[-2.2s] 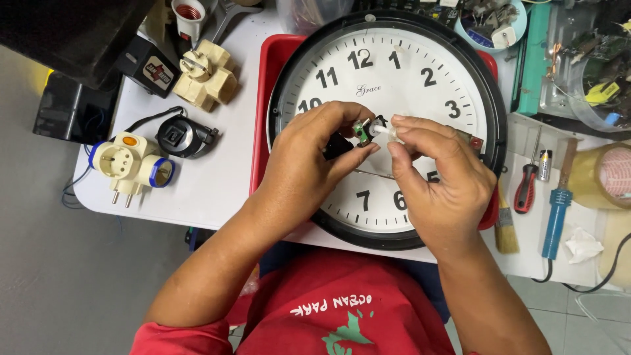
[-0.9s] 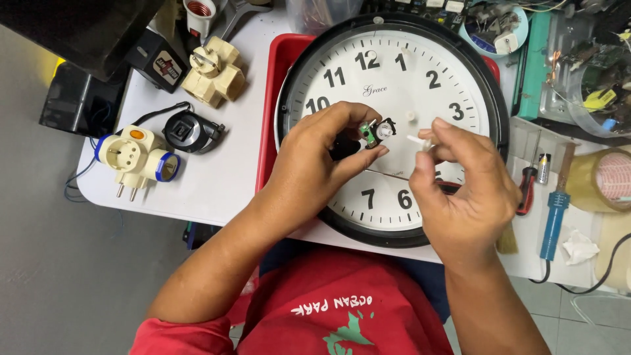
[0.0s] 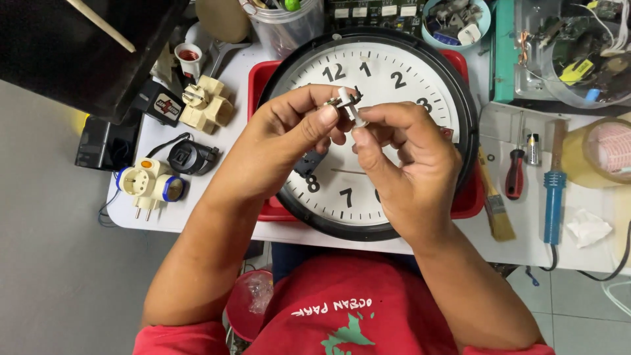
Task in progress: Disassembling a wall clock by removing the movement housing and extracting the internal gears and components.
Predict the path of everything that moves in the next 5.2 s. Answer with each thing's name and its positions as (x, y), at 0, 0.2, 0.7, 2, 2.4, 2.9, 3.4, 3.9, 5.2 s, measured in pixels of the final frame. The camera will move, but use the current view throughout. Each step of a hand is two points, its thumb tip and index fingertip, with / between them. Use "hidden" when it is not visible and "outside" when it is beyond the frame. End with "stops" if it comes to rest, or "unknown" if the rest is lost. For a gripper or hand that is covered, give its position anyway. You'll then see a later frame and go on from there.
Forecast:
black movement plate with green circuit board: (344, 101) (351, 102) (347, 121) (326, 138) (332, 143) (321, 135) stops
white gear with long shaft: (358, 119) (364, 121) (396, 129) (375, 145) (374, 146) stops
translucent white gear with short hub: (344, 96) (351, 98) (355, 121) (331, 137) (339, 144) (390, 131) (375, 141) (375, 143) (375, 147)
left hand: (333, 113)/(351, 100) (342, 117)/(359, 98) (354, 140)/(347, 101) (330, 152)/(323, 123) (338, 157)/(331, 126) (325, 147)/(314, 120) stops
right hand: (359, 133)/(365, 118) (366, 135)/(372, 121) (391, 135)/(399, 121) (375, 148)/(373, 144) (342, 153)/(345, 137) (396, 131)/(392, 125) (381, 141)/(375, 136) (386, 143)/(377, 138) (380, 151)/(373, 143)

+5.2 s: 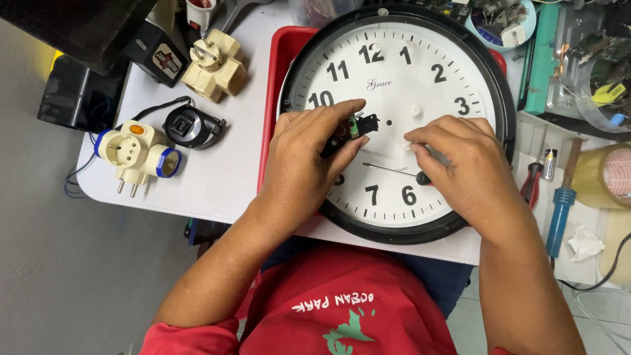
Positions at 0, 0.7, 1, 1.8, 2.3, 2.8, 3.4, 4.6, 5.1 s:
black movement plate with green circuit board: (364, 124) (372, 131) (376, 132) (376, 134) (379, 132) (388, 136) (392, 140) stops
white gear with long shaft: (408, 147) (412, 139) (395, 137) (387, 137) (388, 138) (395, 141) (387, 153) stops
translucent white gear with short hub: (409, 144) (408, 139) (391, 136) (385, 137) (385, 137) hidden hidden hidden hidden
left hand: (367, 140)/(360, 106) (373, 145)/(369, 112) (377, 148)/(374, 115) (380, 150)/(377, 115) (378, 143)/(381, 116) (384, 149)/(388, 124) (374, 151)/(374, 148) stops
right hand: (414, 149)/(407, 140) (417, 142)/(416, 134) (399, 139)/(400, 130) (393, 140)/(392, 124) (399, 142)/(399, 140) (406, 146)/(407, 141) (394, 158)/(407, 147) (395, 159)/(396, 157) (396, 163)/(397, 163)

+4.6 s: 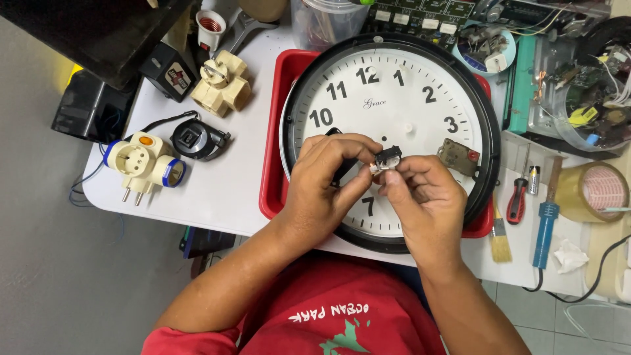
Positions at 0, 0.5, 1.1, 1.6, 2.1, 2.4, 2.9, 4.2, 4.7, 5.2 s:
black movement plate with green circuit board: (386, 157) (388, 157) (390, 161) (385, 157) (381, 156) (377, 154) (373, 150) (353, 135) (366, 108) (375, 77)
white gear with long shaft: (382, 169) (383, 170) (384, 175) (388, 164) (384, 164) (382, 161) (379, 159) (361, 142) (372, 114) (380, 80)
left hand: (375, 161)/(371, 162) (375, 162)/(372, 166) (377, 166)/(375, 171) (380, 168)/(380, 154) (378, 165)/(380, 154) (375, 162)/(376, 150) (375, 163)/(377, 147) (357, 144)/(355, 131) (366, 116)/(370, 107) (374, 82)/(383, 76)
right hand: (391, 173)/(392, 171) (392, 177)/(392, 176) (395, 175)/(392, 173) (392, 173)/(388, 173) (382, 180)/(384, 172) (382, 184)/(383, 169) (383, 186)/(388, 167) (457, 167)/(461, 149) (443, 144)/(443, 131) (411, 140)/(406, 130)

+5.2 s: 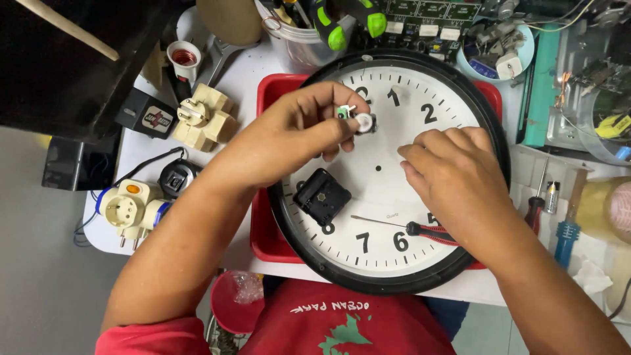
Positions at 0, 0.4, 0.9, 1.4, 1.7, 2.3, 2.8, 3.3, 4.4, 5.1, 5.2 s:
black movement plate with green circuit board: (357, 118) (372, 136) (378, 159) (388, 181) (390, 187) (389, 193) (402, 166) (391, 161) (383, 165) (388, 168) (388, 168)
white gear with long shaft: (363, 122) (374, 132) (383, 154) (393, 177) (395, 182) (395, 192) (408, 162) (398, 160) (389, 164) (393, 168) (393, 168)
small white plastic gear: (405, 158) (407, 155) (410, 150) (409, 166) (408, 174) (407, 184) (431, 162) (448, 157) (437, 156) stops
left hand: (356, 126)/(367, 116) (364, 133)/(375, 131) (375, 157)/(384, 156) (386, 181)/(393, 178) (388, 187)/(397, 185) (393, 216)/(401, 186) (407, 183)/(403, 161) (393, 170)/(395, 144) (383, 182)/(383, 144) (393, 177)/(394, 153) (394, 176)/(396, 155)
right hand: (408, 166)/(402, 157) (403, 168)/(408, 169) (412, 155)/(417, 149) (418, 171)/(414, 163) (414, 181)/(415, 173) (417, 189)/(414, 181) (441, 167)/(440, 163) (460, 160)/(458, 160) (448, 160)/(444, 160) stops

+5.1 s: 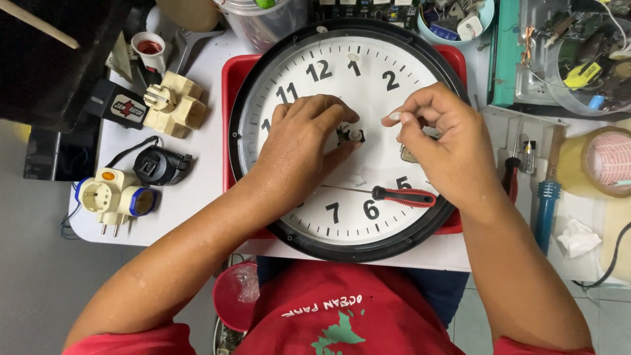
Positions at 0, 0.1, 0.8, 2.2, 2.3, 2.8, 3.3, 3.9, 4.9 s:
black movement plate with green circuit board: (350, 135) (350, 135) (354, 143) (355, 140) (355, 140) (353, 143) (363, 130) (369, 148) (366, 152)
white gear with long shaft: (355, 134) (355, 134) (357, 139) hidden hidden (358, 140) (363, 125) (374, 143) (372, 149)
small white plastic gear: (395, 116) (395, 116) (396, 117) (375, 135) (374, 135) (378, 132) (390, 125) (393, 140) (390, 149)
left hand: (356, 144)/(355, 119) (356, 142)/(357, 121) (355, 142)/(358, 135) (354, 139)/(357, 134) (355, 138)/(356, 134) (354, 162)/(355, 121) (367, 148)/(359, 126) (371, 166)/(373, 138) (369, 172)/(371, 141)
right hand: (404, 118)/(402, 119) (406, 118)/(404, 117) (403, 122)/(397, 113) (382, 146)/(376, 130) (385, 144)/(376, 131) (387, 141)/(381, 130) (403, 131)/(399, 123) (405, 143)/(401, 138) (397, 157)/(397, 147)

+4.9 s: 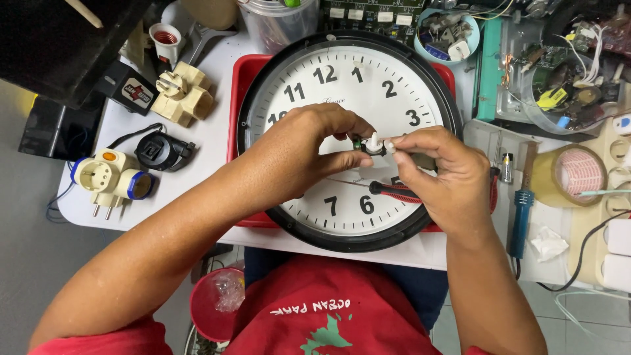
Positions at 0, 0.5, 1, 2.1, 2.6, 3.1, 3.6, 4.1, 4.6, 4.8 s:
black movement plate with green circuit board: (369, 146) (369, 149) (370, 148) (351, 149) (349, 151) stops
white gear with long shaft: (375, 143) (374, 146) (375, 143) (357, 149) (354, 152) (356, 149) (355, 149) (355, 148) (350, 143) (350, 143)
small white plastic gear: (389, 146) (385, 147) (397, 143) (386, 144) (390, 136) (384, 138) (373, 148) (370, 148) (363, 149) (362, 150)
left hand: (371, 164)/(373, 137) (370, 167)/(370, 136) (371, 166)/(371, 138) (350, 159)/(353, 136) (348, 162)/(351, 136) (356, 154)/(359, 141) (359, 150)/(357, 143) (359, 149)/(355, 146) (355, 140)/(351, 139) (355, 142)/(350, 140)
right hand: (395, 154)/(397, 144) (389, 158)/(388, 138) (400, 151)/(398, 137) (391, 153)/(388, 144) (392, 146)/(397, 117) (382, 149)/(385, 132) (372, 155)/(371, 143) (371, 154)/(368, 142) (365, 158)/(363, 143) (365, 159)/(363, 145)

